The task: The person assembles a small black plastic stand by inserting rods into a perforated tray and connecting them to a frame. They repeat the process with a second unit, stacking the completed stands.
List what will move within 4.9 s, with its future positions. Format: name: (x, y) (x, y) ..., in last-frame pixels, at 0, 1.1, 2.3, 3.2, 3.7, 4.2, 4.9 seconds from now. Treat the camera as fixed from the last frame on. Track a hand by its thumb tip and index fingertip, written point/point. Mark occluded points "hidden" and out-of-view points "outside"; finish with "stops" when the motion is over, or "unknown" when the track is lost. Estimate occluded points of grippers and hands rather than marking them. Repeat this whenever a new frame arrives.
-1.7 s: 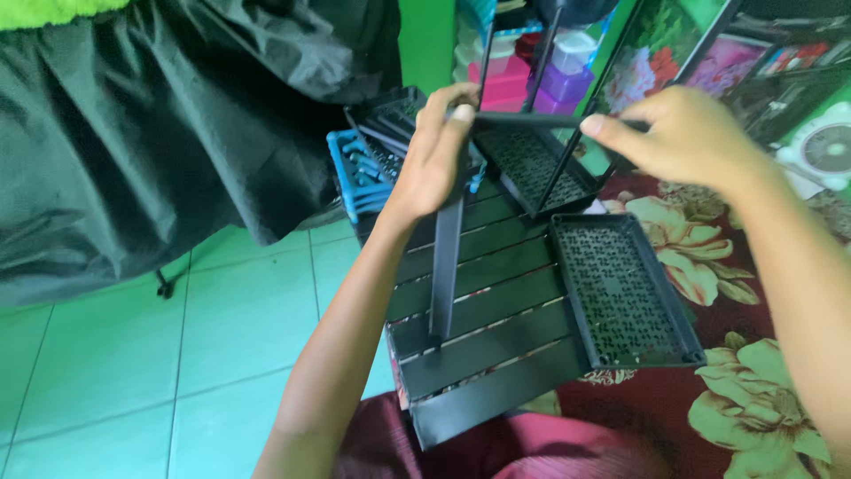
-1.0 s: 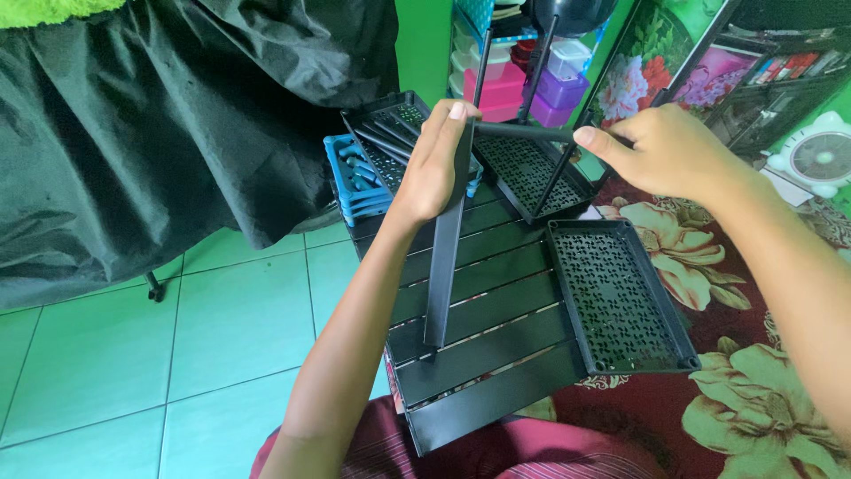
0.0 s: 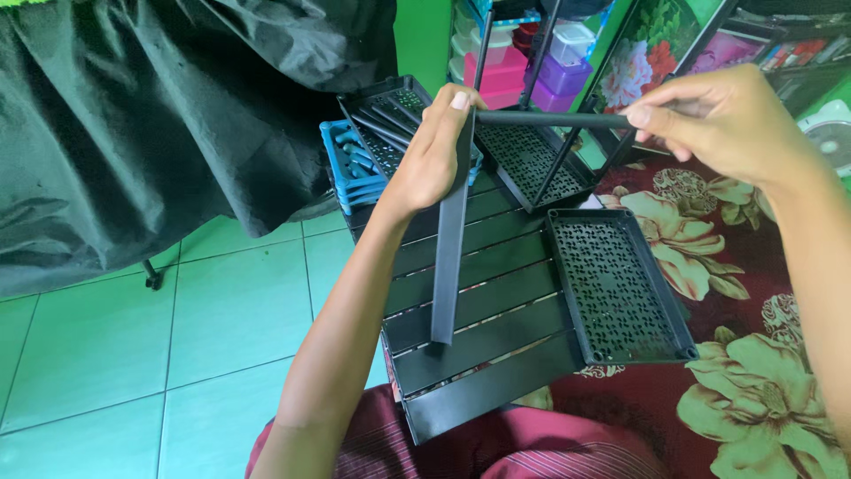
right hand: (643, 118)/(632, 113) (628, 128)/(627, 139) (617, 140)/(623, 130) (618, 143)/(629, 125) (621, 144)/(631, 124) (617, 142)/(630, 126) (612, 144)/(626, 124)

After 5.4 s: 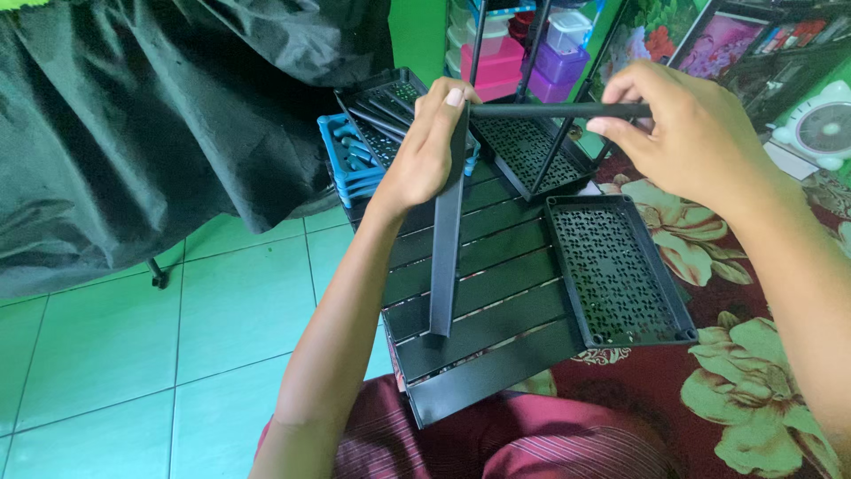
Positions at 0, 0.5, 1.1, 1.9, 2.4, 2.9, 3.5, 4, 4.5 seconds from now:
black perforated tray: (448, 221) (446, 220) (419, 225) (405, 269) (394, 266) (389, 227) (451, 216) (450, 196) (448, 197)
black plastic rod: (564, 110) (555, 107) (549, 188) (434, 116) (408, 102) hidden hidden hidden hidden
black plastic rod: hidden hidden (482, 85) (418, 111) (427, 110) (535, 108) (581, 127) (568, 119) (564, 120)
left hand: (452, 97)/(476, 100) (447, 96)/(471, 99) (374, 162)/(366, 131) (326, 238)/(321, 207) (322, 238)/(321, 207) (353, 215)/(341, 176) (435, 218)/(435, 173) (427, 91)/(441, 72) (464, 93)/(480, 125)
right hand: (599, 130)/(616, 100) (585, 114)/(589, 96) (581, 207)/(577, 187) (467, 138)/(463, 123) (435, 107)/(432, 101) (680, 54)/(593, 60) (640, 134)/(641, 150) (613, 130)/(626, 141) (588, 120)/(641, 160)

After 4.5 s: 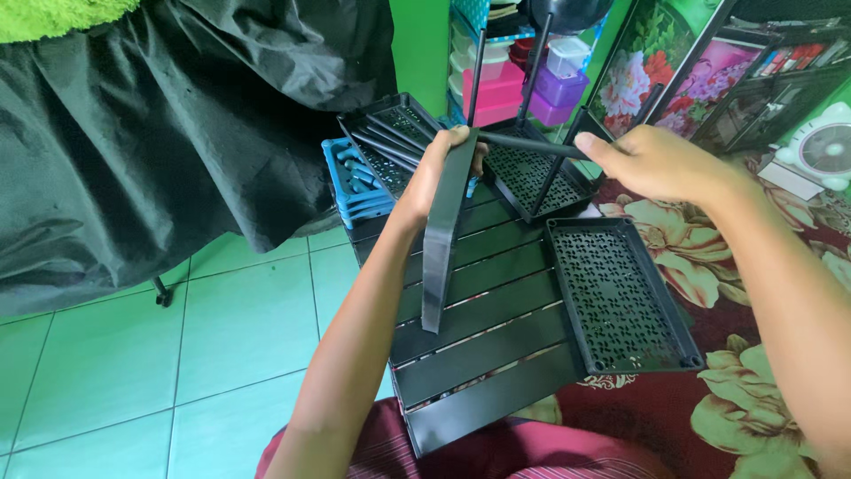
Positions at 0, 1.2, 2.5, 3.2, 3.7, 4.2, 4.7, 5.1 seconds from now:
left hand: (461, 126)/(477, 154) (450, 137)/(472, 161) (453, 134)/(474, 164) (447, 134)/(469, 163) stops
right hand: (581, 150)/(634, 187) (592, 164)/(631, 170) (577, 160)/(618, 159) (618, 157)/(620, 163) (613, 142)/(609, 164) (618, 139)/(619, 160) (627, 128)/(624, 138) (638, 117)/(631, 126)

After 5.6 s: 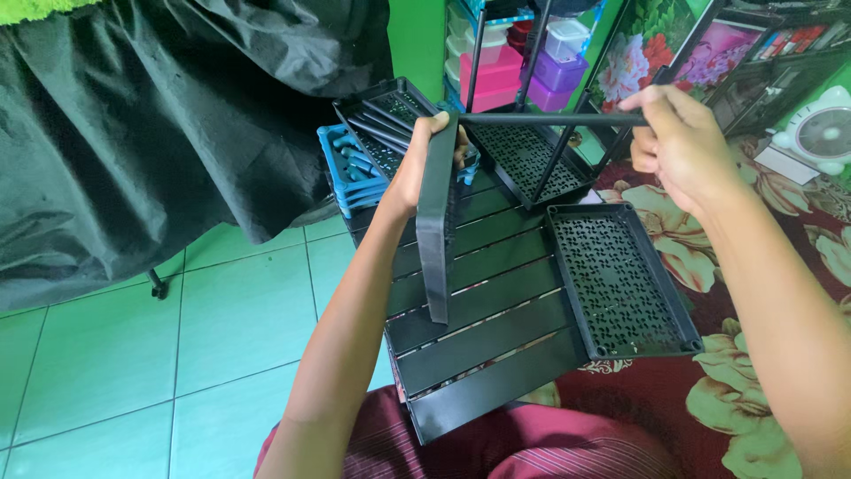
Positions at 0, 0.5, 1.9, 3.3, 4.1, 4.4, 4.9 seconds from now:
black perforated tray: (436, 213) (436, 212) (443, 205) (444, 289) (439, 260) (437, 250) (444, 245)
black plastic rod: (558, 118) (559, 119) (554, 115) (414, 122) stops
left hand: (441, 113)/(466, 144) (442, 113)/(464, 146) (440, 108)/(450, 94) (360, 264)/(364, 224) (363, 255)/(350, 242) (369, 250)/(352, 230) (380, 258)/(356, 243)
right hand: (643, 93)/(630, 103) (644, 106)/(637, 102) (645, 102)/(630, 116) (443, 132)/(448, 125) (521, 269)/(520, 252) (508, 274)/(511, 252) (557, 271)/(578, 253)

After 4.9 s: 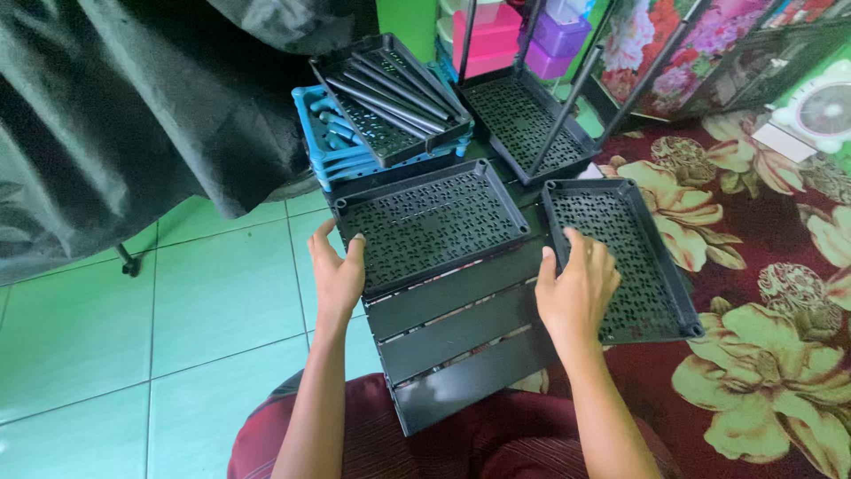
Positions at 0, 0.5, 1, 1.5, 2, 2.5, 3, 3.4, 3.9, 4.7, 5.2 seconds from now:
black perforated tray: (428, 225) (425, 225) (427, 221) (428, 220) (427, 220) (426, 221) (381, 231) (367, 230) (354, 236) (404, 255) (435, 268)
black perforated tray: (620, 258) (612, 255) (610, 250) (608, 247) (608, 242) (572, 212) (503, 219) (476, 225) (452, 219) (431, 215) (435, 214)
left hand: (358, 238)/(332, 222) (353, 248)/(337, 221) (353, 249)/(337, 221) (354, 247)/(339, 221) (353, 243)/(337, 217) (355, 236)/(340, 214) (356, 239)/(342, 214) (356, 237)/(345, 214) (339, 230)/(345, 216) stops
right hand: (547, 254)/(569, 234) (557, 269)/(565, 255) (557, 267)/(563, 252) (556, 264)/(561, 249) (566, 264)/(566, 247) (550, 280)/(546, 258) (502, 288)/(494, 273) (491, 287)/(480, 273) (477, 275)/(466, 262) (465, 267)/(453, 259) (461, 261)/(447, 251)

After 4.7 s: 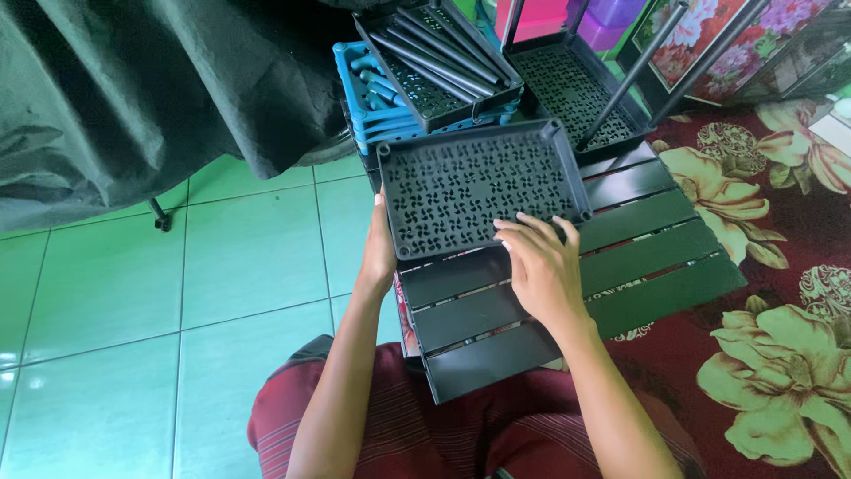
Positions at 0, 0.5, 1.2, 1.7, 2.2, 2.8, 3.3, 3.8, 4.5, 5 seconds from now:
black perforated tray: (448, 228) (480, 244) (490, 236) (490, 236) (490, 236) (490, 236) (485, 231) (485, 247) (507, 261) (509, 272)
black perforated tray: (480, 189) (485, 188) (483, 185) (481, 180) (487, 179) (486, 180) (483, 180) (483, 194) (508, 204) (515, 215)
left hand: (376, 198)/(391, 177) (382, 198)/(388, 182) (422, 253)/(404, 190) (418, 243)/(402, 199) (419, 242)/(401, 211) (419, 237)/(400, 196) (394, 211)/(389, 188) (387, 214)/(384, 195) (409, 221)/(404, 202) (413, 220)/(413, 200)
right hand: (513, 244)/(502, 235) (511, 238)/(497, 225) (573, 227)/(584, 200) (566, 226)/(582, 198) (570, 225)/(584, 202) (568, 224)/(583, 197) (585, 221)/(584, 193) (581, 217)/(580, 218) (601, 237)/(608, 233) (614, 231)/(609, 223)

